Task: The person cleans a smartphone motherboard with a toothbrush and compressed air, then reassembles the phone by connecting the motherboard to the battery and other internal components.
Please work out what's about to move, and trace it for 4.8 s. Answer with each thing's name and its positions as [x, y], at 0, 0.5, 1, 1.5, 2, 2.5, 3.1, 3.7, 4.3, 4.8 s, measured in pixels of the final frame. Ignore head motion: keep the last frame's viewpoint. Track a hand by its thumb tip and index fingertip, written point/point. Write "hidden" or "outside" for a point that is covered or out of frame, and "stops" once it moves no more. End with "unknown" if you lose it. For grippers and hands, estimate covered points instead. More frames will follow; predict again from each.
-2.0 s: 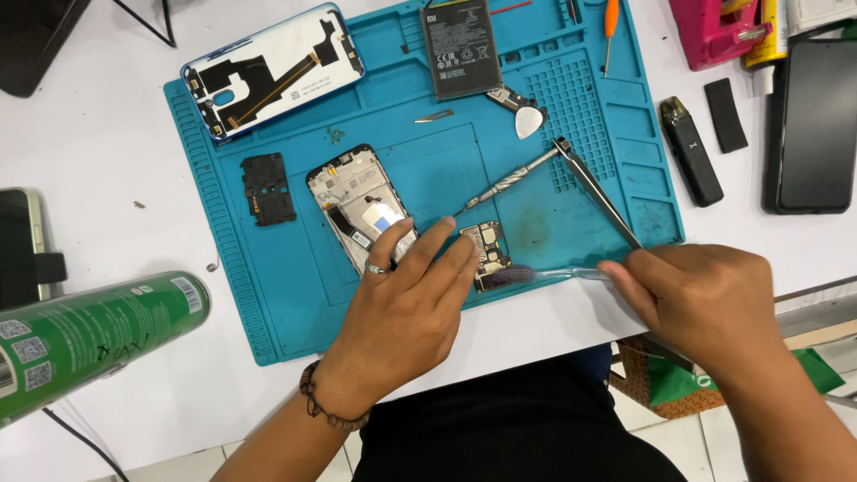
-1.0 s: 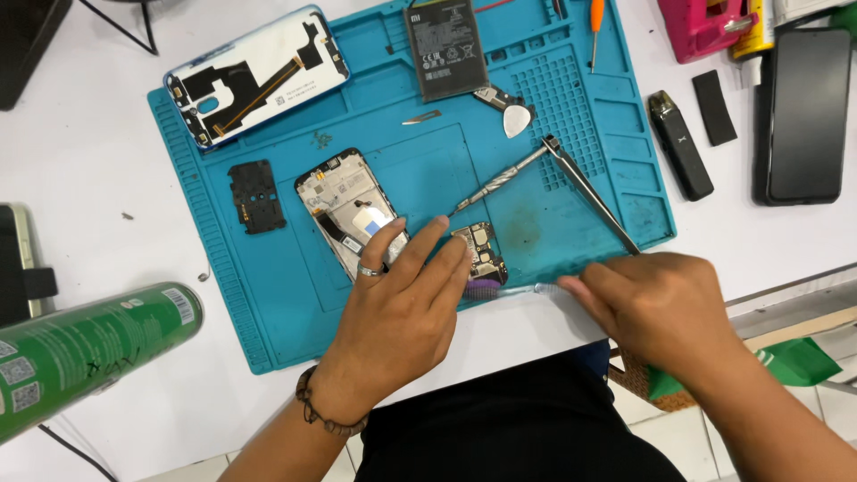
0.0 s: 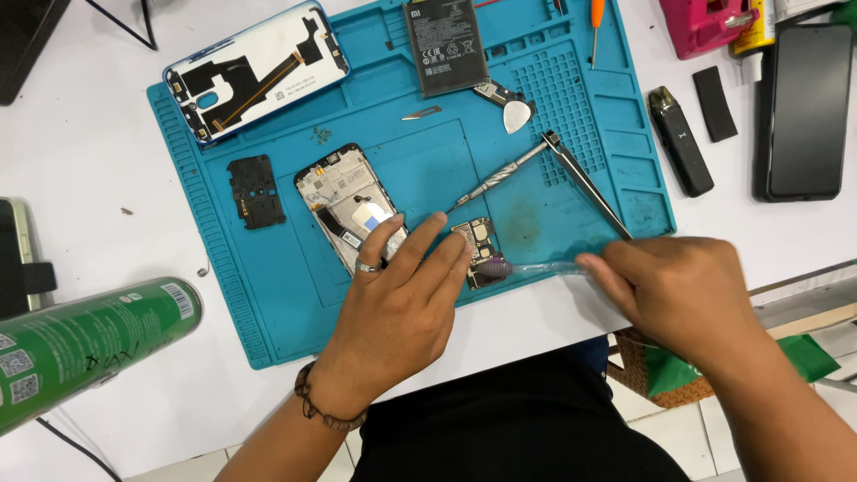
clear toothbrush with purple head: [576, 268] [583, 268] [576, 282] [579, 285] [576, 279] [569, 269] [571, 281] [576, 284] [580, 265] [578, 271]

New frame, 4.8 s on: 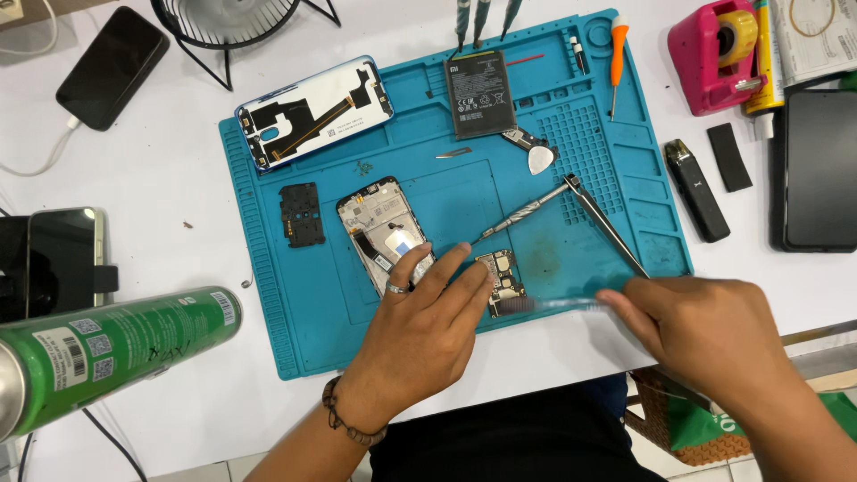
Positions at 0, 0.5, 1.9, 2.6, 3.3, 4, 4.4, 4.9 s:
clear toothbrush with purple head: [595, 304] [590, 319] [596, 309] [592, 326] [685, 235] [636, 298] [601, 311] [584, 307]
smartphone motherboard: [499, 283] [501, 285] [503, 282] [507, 286] [516, 288] [516, 281] [516, 270] [514, 268]
left hand: [471, 309]/[490, 279] [470, 311]/[490, 279] [472, 312]/[492, 281] [476, 309]/[497, 281] [488, 277]/[516, 257] [497, 287]/[505, 254] [508, 293]/[484, 265] [496, 282]/[498, 248]
right hand: [604, 306]/[650, 325] [599, 312]/[648, 333] [608, 309]/[647, 336] [600, 319]/[643, 348] [724, 273]/[720, 262] [667, 311]/[675, 319] [612, 319]/[610, 300] [602, 315]/[593, 296]

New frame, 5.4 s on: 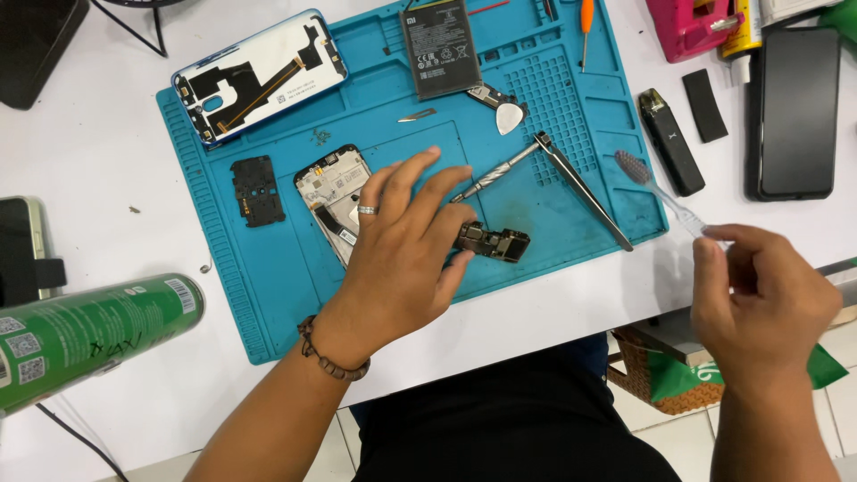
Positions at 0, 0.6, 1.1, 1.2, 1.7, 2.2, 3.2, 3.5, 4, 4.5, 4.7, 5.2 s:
clear toothbrush with purple head: [683, 214] [661, 194] stops
smartphone motherboard: [490, 241] [459, 229] [362, 167] [365, 165] [380, 176] [409, 135] [401, 167] [378, 159] [391, 154] [391, 158] [400, 159] [389, 166]
tiny black camera module: hidden hidden hidden hidden hidden hidden [335, 180] [338, 184] [355, 193] [366, 196] [362, 195] [368, 190]
left hand: [473, 252]/[468, 224] [418, 225]/[414, 214] [320, 188]/[308, 173] [333, 183]/[320, 167] [353, 195]/[332, 151] [330, 201]/[311, 153] [331, 186]/[329, 169] [331, 191]/[331, 181] [354, 202]/[346, 188] [363, 202]/[360, 192] [363, 200]/[358, 189] [365, 196]/[361, 181]
right hand: [708, 238]/[718, 230] [608, 236]/[608, 202] [405, 148]/[407, 140] [411, 142]/[409, 133] [423, 170]/[415, 156] [447, 135]/[443, 116] [433, 148]/[423, 143] [418, 190]/[403, 165] [420, 171]/[420, 126] [418, 177]/[410, 142] [423, 176]/[425, 151] [414, 179]/[418, 163]

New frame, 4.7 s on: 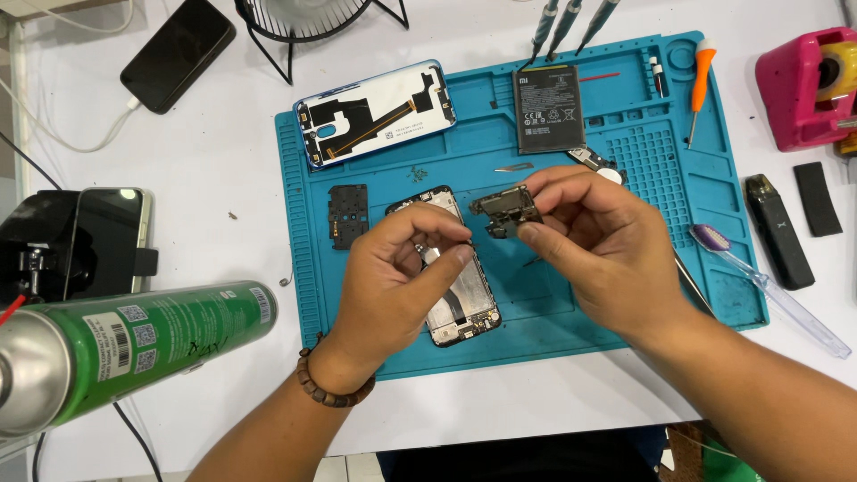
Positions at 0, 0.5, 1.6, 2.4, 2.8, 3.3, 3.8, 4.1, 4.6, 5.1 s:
smartphone motherboard: [508, 213] [494, 218] [485, 223] [488, 223] [484, 225] [480, 231] [506, 206] [514, 195] [510, 187] [500, 207]
left hand: [467, 248]/[466, 236] [469, 243]/[470, 229] [471, 244]/[452, 227] [471, 247]/[463, 235] [470, 247]/[462, 235] [467, 252]/[455, 234] [407, 209]/[392, 166] [429, 236]/[409, 195] [455, 268]/[447, 242] [456, 253]/[448, 254]
right hand: [527, 232]/[535, 210] [517, 234]/[523, 219] [506, 244]/[516, 225] [510, 242]/[517, 225] [506, 244]/[516, 225] [502, 253]/[512, 236] [527, 221]/[534, 209] [535, 212]/[543, 199] [532, 206]/[540, 189] [528, 215]/[531, 200]

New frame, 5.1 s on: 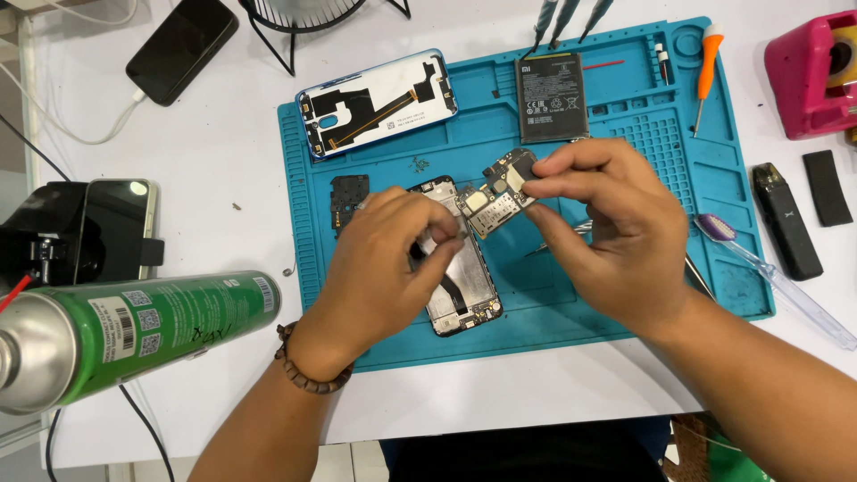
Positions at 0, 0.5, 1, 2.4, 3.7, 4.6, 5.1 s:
smartphone motherboard: [499, 194] [504, 191] [500, 220] [442, 206] [456, 220] [458, 229] [453, 230]
small metal shield cover: hidden [447, 210] [444, 208] [522, 302] [533, 305] [538, 328] [536, 325]
left hand: [456, 242]/[448, 242] [435, 213]/[441, 205] [430, 218]/[439, 197] [434, 211]/[437, 180] [451, 220]/[461, 195] [456, 227]/[466, 204] [454, 224]/[466, 201]
right hand: [528, 202]/[531, 186] [537, 199]/[547, 173] [528, 213]/[536, 159] [533, 311]/[527, 295] [543, 324]/[539, 300] [553, 329]/[555, 318] [549, 331]/[552, 314]

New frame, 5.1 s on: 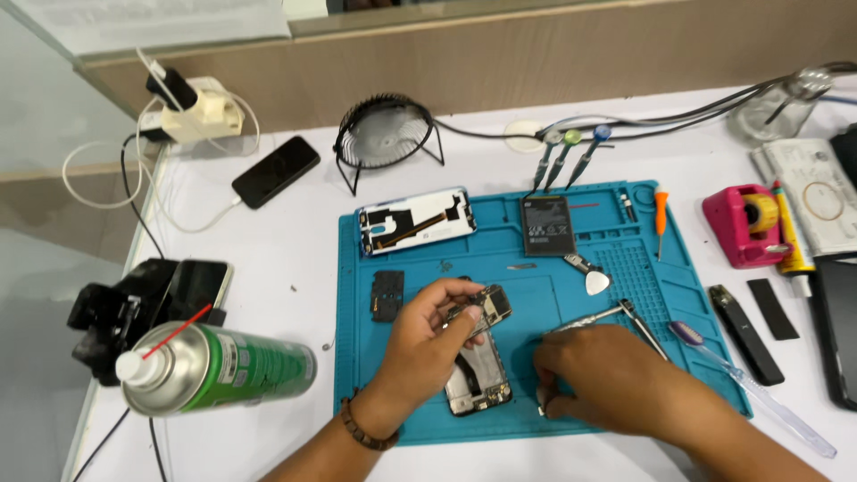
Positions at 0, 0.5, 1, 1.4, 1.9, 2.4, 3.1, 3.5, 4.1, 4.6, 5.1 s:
smartphone motherboard: [475, 313] [481, 316] [491, 323] [491, 327] [492, 327] [493, 331] [494, 324] [492, 331] [488, 335] [488, 342] [487, 343]
small metal shield cover: [542, 408] [524, 362] [516, 322] [510, 327] [510, 326] [513, 327] [513, 324] [510, 328] [507, 332] [506, 339] [506, 341]
left hand: [477, 308]/[486, 292] [478, 313]/[485, 295] [491, 326]/[502, 307] [494, 327]/[505, 308] [495, 328]/[504, 310] [504, 339]/[505, 311] [500, 336]/[499, 312] [505, 343]/[501, 315] [499, 334]/[498, 321] [500, 338]/[498, 337] [499, 339]/[499, 335]
right hand: [554, 414]/[556, 398] [530, 372]/[534, 363] [526, 327]/[526, 315] [522, 328]/[527, 317] [519, 327]/[525, 319] [518, 326]/[523, 309] [515, 338]/[520, 320] [518, 328]/[522, 328] [517, 326]/[517, 331] [511, 338]/[512, 347] [514, 337]/[513, 349]

